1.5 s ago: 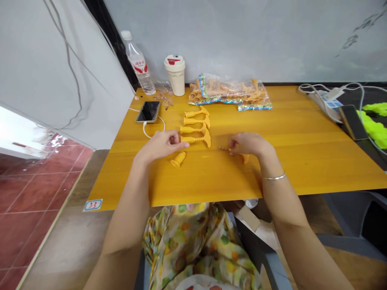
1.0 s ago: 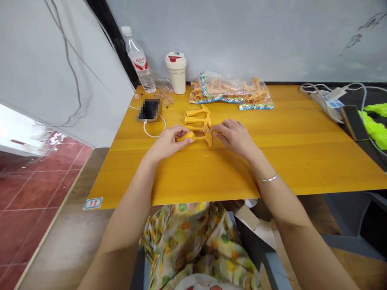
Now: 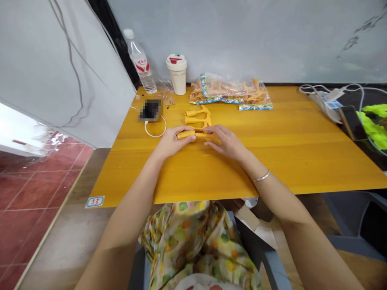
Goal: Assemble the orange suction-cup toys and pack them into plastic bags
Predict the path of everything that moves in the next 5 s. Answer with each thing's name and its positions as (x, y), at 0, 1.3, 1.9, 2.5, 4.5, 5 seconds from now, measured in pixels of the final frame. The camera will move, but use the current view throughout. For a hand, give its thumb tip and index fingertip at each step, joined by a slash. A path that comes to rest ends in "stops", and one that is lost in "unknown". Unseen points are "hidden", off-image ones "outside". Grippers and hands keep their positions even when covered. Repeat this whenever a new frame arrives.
orange toy suction-cup body: (186, 135) (191, 141) (187, 137) (195, 145) (194, 154) (194, 154)
orange toy head with stem: (213, 140) (213, 142) (209, 138) (214, 145) (212, 156) (212, 156)
left hand: (197, 138)/(195, 133) (201, 142)/(201, 138) (198, 139)/(198, 135) (202, 146)/(202, 143) unknown
right hand: (205, 143)/(202, 131) (213, 125)/(205, 144) (209, 132)/(211, 143) (224, 117)/(219, 135) (210, 138)/(214, 146) (211, 137)/(210, 136)

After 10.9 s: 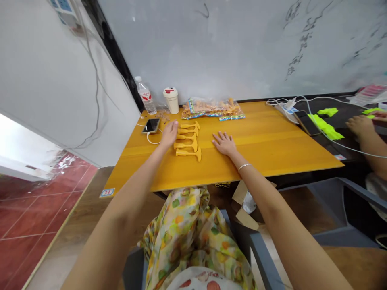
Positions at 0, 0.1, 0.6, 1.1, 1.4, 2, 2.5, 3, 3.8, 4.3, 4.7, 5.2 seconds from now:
orange toy suction-cup body: (184, 153) (184, 153) (184, 153) (184, 153) (184, 153) (185, 157) (177, 165) (177, 171) (153, 173) (151, 172) stops
orange toy head with stem: (198, 154) (198, 154) (198, 154) (198, 154) (198, 154) (197, 162) (196, 171) (193, 175) (171, 182) (174, 176) (176, 173) hidden
orange suction-cup toy: (186, 146) (186, 146) (186, 146) (186, 146) (186, 146) (186, 146) (186, 146) (186, 146) (186, 146) (186, 146) (186, 145) (184, 154)
clear plastic bag with blue header: (207, 106) (207, 106) (206, 106) (160, 154) (152, 163) (145, 168) (144, 169) (150, 165) (164, 170) (166, 175) (170, 168) (166, 168)
left hand: (181, 120)/(182, 120) (190, 120)/(190, 119) (203, 114)/(200, 110) (138, 180)/(140, 165) (143, 182)/(144, 178) (167, 175)/(169, 172) (160, 170)/(161, 172) (173, 176)/(175, 178) (190, 186)/(194, 188) (173, 174)/(171, 163) (166, 168)/(165, 160) (197, 171)/(189, 160)
right hand: (213, 141)/(214, 135) (213, 141)/(214, 134) (212, 141)/(213, 135) (212, 144)/(210, 140) (202, 157)/(198, 150) (198, 170)/(195, 164) (197, 171)/(196, 173) (194, 162)/(193, 169) (181, 182)/(180, 177) (177, 171)/(176, 171) (196, 149)/(196, 144) (198, 153)/(200, 150)

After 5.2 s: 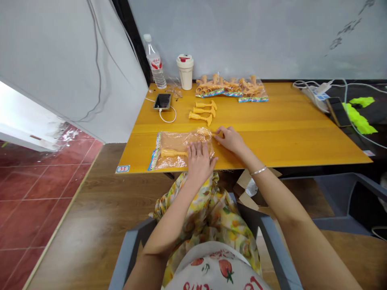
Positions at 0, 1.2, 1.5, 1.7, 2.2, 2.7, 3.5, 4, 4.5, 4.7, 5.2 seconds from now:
orange suction-cup toy: (200, 136) (198, 144) (194, 148) (193, 148) (192, 149) (201, 144) stops
orange suction-cup toy: (200, 118) (200, 118) (200, 118) (200, 118) (200, 118) (202, 117) (229, 140) (210, 151) (200, 147) (196, 146) (200, 140)
clear plastic bag with blue header: (182, 150) (191, 151) (191, 154) (191, 155) (193, 152) (190, 149) (185, 149) (185, 150) (185, 155) (186, 152) (194, 149)
left hand: (216, 156)/(207, 143) (217, 163)/(222, 147) (223, 171)/(230, 155) (223, 172)/(230, 155) (220, 169)/(214, 148) (214, 162)/(203, 145) (204, 157)/(203, 143) (206, 153)/(207, 154) (214, 166)/(218, 166) (211, 164)/(216, 163) (215, 167)/(220, 166)
right hand: (216, 136)/(217, 134) (214, 148)/(213, 146) (208, 149)/(203, 143) unknown

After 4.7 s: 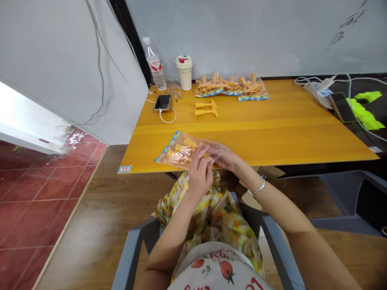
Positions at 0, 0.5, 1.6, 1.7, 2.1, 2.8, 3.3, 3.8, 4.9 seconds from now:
orange suction-cup toy: (192, 144) (197, 139) (200, 137) (200, 137) (202, 134) (196, 130) stops
orange suction-cup toy: (206, 112) (206, 112) (206, 112) (206, 112) (206, 112) (206, 112) (206, 112) (202, 111) (207, 134)
clear plastic bag with blue header: (184, 151) (193, 148) (204, 149) (205, 149) (206, 148) (206, 148) (202, 143) (200, 141) (197, 141)
left hand: (210, 163)/(214, 162) (213, 165)/(218, 164) (193, 154)/(184, 144) (192, 154)/(183, 144) (191, 154)/(182, 145) (191, 155)/(185, 143) (189, 149)/(177, 137) (182, 148)/(169, 137) (176, 148)/(167, 137)
right hand: (203, 149)/(200, 149) (203, 149)/(200, 140) (210, 147)/(213, 140) (210, 147)/(213, 140) (216, 139)/(216, 139) (209, 146)/(214, 139) (223, 133)/(218, 134) (202, 117)/(196, 108) (213, 140)/(220, 138)

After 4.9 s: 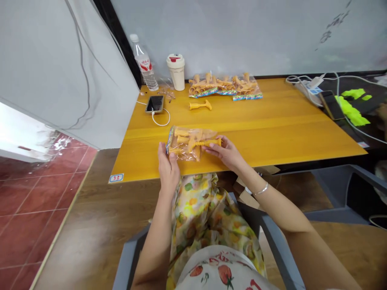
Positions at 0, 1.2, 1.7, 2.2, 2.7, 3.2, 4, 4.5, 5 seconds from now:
orange suction-cup toy: (205, 143) (211, 144) (193, 158) (190, 165) hidden hidden hidden hidden hidden
orange suction-cup toy: (200, 106) (200, 106) (200, 106) (200, 106) (200, 106) (197, 105) (224, 146) hidden hidden
clear plastic bag with blue header: (193, 144) (189, 146) (190, 155) (194, 160) (192, 154) (188, 149) (182, 148) (185, 151) (186, 150)
left hand: (172, 153)/(161, 141) (215, 154)/(217, 153) (218, 166)/(222, 165) (226, 174)/(231, 172) (191, 159)/(188, 148) (187, 150)/(184, 140) (208, 151)/(208, 139) (218, 160)/(217, 142) (222, 165)/(217, 148)
right hand: (211, 144)/(217, 140) (215, 146)/(220, 142) (211, 167)/(200, 153) (205, 169)/(198, 160) (223, 145)/(220, 147) (199, 109)/(191, 99) (231, 142)/(233, 140) unknown

